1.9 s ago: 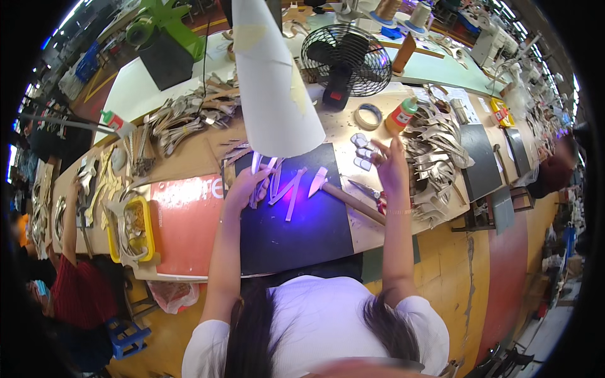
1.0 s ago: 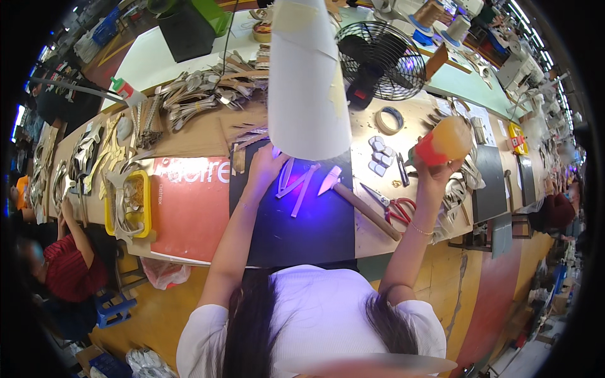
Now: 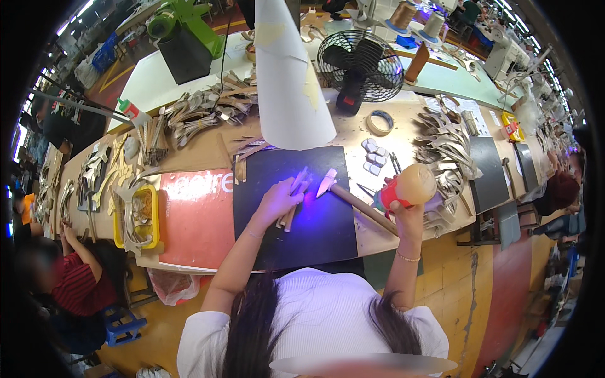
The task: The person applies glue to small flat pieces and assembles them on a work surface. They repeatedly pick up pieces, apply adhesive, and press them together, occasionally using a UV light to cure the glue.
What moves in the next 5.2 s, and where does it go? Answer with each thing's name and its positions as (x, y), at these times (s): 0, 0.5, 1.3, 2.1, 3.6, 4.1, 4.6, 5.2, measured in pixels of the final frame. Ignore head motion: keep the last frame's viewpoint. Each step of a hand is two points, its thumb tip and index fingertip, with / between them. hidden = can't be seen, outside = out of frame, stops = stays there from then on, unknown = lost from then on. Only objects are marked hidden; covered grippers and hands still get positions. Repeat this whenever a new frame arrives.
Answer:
glue bottle with red label and green cap: (406, 189) (370, 164) (378, 158) (362, 130) (364, 128) (365, 128) (367, 129) (364, 134)
bunch of thin leather strips: (294, 197) (280, 194) (286, 199) (280, 197) (293, 187) stops
left hand: (300, 196)/(297, 188) (286, 178)/(291, 179) (304, 182)/(303, 189) (302, 183)/(297, 190) (310, 174)/(306, 173) (310, 176)/(306, 174) (309, 177)/(307, 173) (312, 176)/(307, 168)
right hand: (388, 204)/(399, 174) (367, 184)/(359, 152) (386, 164)/(380, 143) (367, 127)/(349, 126) (372, 119)/(356, 118) (373, 118)/(358, 119) (371, 122)/(361, 119) (353, 137)/(357, 127)

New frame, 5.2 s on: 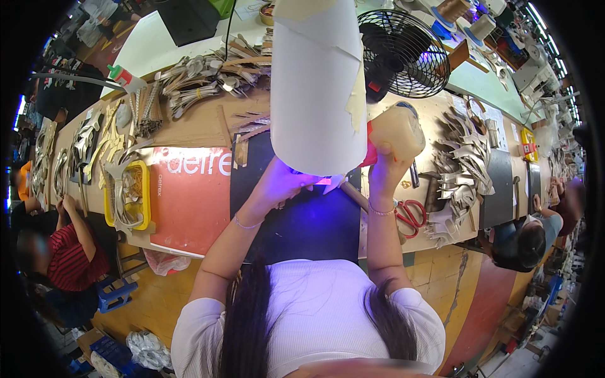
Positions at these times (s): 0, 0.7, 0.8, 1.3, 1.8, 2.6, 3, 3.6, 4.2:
glue bottle with red label and green cap: (391, 137) (390, 142) (394, 144) (388, 137) (388, 136) (397, 142) (397, 148) (401, 148) (403, 145)
bunch of thin leather strips: (301, 184) (299, 185) (291, 189) (297, 185) (299, 186) (258, 155) (217, 162) (208, 167) (207, 173)
left hand: (324, 175)/(318, 162) (320, 172)/(316, 163) (315, 169)/(313, 163) (314, 168)/(311, 165) (316, 170)/(315, 168) (270, 161)/(268, 157) (224, 167)/(218, 167) (213, 167)/(209, 168) (212, 157)/(216, 166)
right hand: (380, 143)/(384, 126) (387, 149)/(390, 126) (405, 149)/(394, 126) (372, 142)/(375, 129) (368, 140)/(374, 127) (403, 143)/(395, 126) (398, 143)/(388, 128) (404, 144)/(394, 131) (407, 143)/(394, 130)

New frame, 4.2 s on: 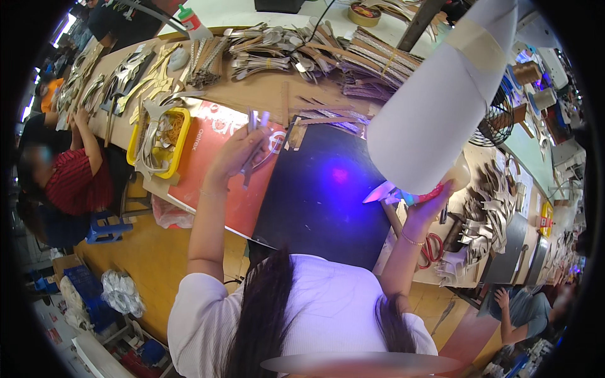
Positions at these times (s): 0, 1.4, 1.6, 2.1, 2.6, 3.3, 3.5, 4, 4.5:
glue bottle with red label and green cap: (446, 181) (441, 177) (442, 173) (439, 172) stops
bunch of thin leather strips: (255, 144) (316, 172) (320, 170) (336, 173) (339, 173) (346, 188) (345, 190) (345, 190) (334, 180)
left hand: (267, 129)/(267, 140) (337, 159)/(336, 160) (344, 164)/(341, 163) (359, 181)/(354, 178) (362, 183)/(358, 175) (364, 188)/(363, 187) (365, 190)/(364, 188) (364, 193)/(365, 192) (351, 179)/(351, 185)
right hand: (453, 181)/(441, 164) (453, 182)/(442, 164) (454, 180)/(443, 159) (421, 176)/(420, 165) (418, 173)/(424, 161) (428, 168)/(432, 156) (423, 166)/(422, 155) (419, 167)/(418, 154) (436, 175)/(439, 158)

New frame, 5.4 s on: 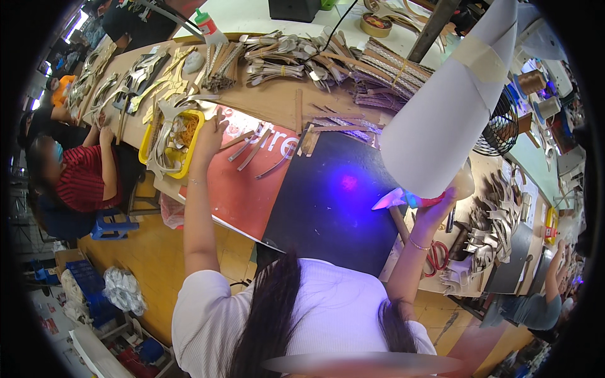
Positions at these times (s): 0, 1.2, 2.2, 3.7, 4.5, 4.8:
glue bottle with red label and green cap: (450, 187) (442, 178) (438, 183) (439, 181) (442, 183) (453, 190)
bunch of thin leather strips: (217, 121) (346, 193) (349, 200) (354, 201) (321, 150) (213, 135)
left hand: (227, 121)/(221, 117) (372, 190)/(373, 183) (379, 194)/(379, 189) (380, 192)/(376, 192) (338, 155)/(334, 159) (224, 129)/(226, 131)
right hand: (455, 189)/(451, 171) (437, 181)/(439, 166) (425, 186)/(432, 169) (422, 186)/(430, 167) (435, 189)/(449, 173) (462, 197)/(454, 179)

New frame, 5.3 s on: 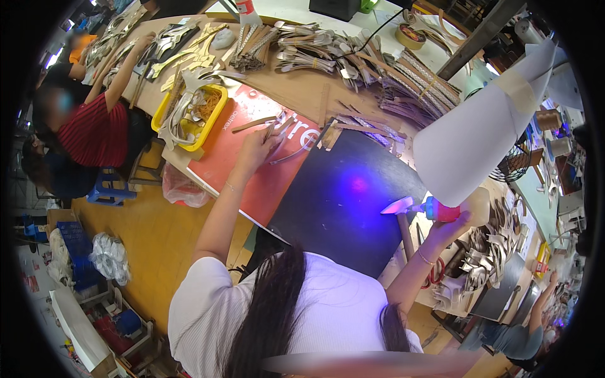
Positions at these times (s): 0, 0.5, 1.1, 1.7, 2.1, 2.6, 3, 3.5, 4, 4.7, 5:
glue bottle with red label and green cap: (461, 207) (463, 204) (459, 200) (458, 192) (458, 192) (460, 191) (459, 191) (467, 208) (461, 213) (485, 216) (485, 216)
bunch of thin leather strips: (271, 132) (291, 129) (370, 193) (366, 192) (365, 192) (366, 194) (365, 191) (256, 123) (268, 143) stops
left hand: (275, 138)/(277, 135) (296, 126)/(295, 127) (385, 189)/(386, 186) (388, 189)/(390, 183) (387, 189)/(389, 183) (388, 196)/(390, 189) (387, 193)/(389, 189) (254, 126)/(251, 124) (243, 117)/(234, 107) (372, 172)/(379, 160) (369, 172)/(375, 162)
right hand: (470, 214)/(464, 196) (466, 211)/(465, 192) (448, 201)/(453, 188) (434, 190)/(442, 179) (438, 192)/(444, 180) (437, 187)/(443, 180) (436, 189)/(443, 182) (470, 212)/(466, 199) (471, 222)/(464, 198) (485, 211)/(475, 196) (507, 175)/(509, 173)

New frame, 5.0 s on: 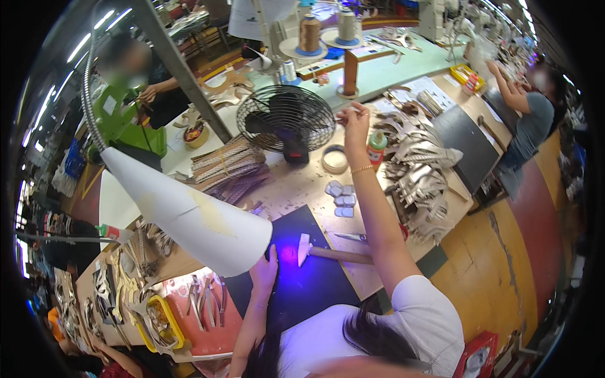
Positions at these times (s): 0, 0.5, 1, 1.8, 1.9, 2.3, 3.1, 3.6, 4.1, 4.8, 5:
left hand: (273, 248)/(268, 238) (271, 249)/(269, 241) (266, 251)/(265, 243) (265, 251)/(263, 244) (266, 251)/(264, 243) (272, 247)/(260, 233) outside outside outside (185, 316)/(180, 311) (196, 306)/(191, 301)
right hand: (348, 108)/(349, 104) (305, 118)/(311, 104) (292, 114)/(306, 98) (295, 114)/(310, 98) (303, 106)/(314, 96) (332, 126)/(332, 116) (302, 298)/(298, 294) (299, 296)/(297, 294) (301, 295)/(298, 292) (258, 261)/(257, 258) (269, 265)/(267, 263)

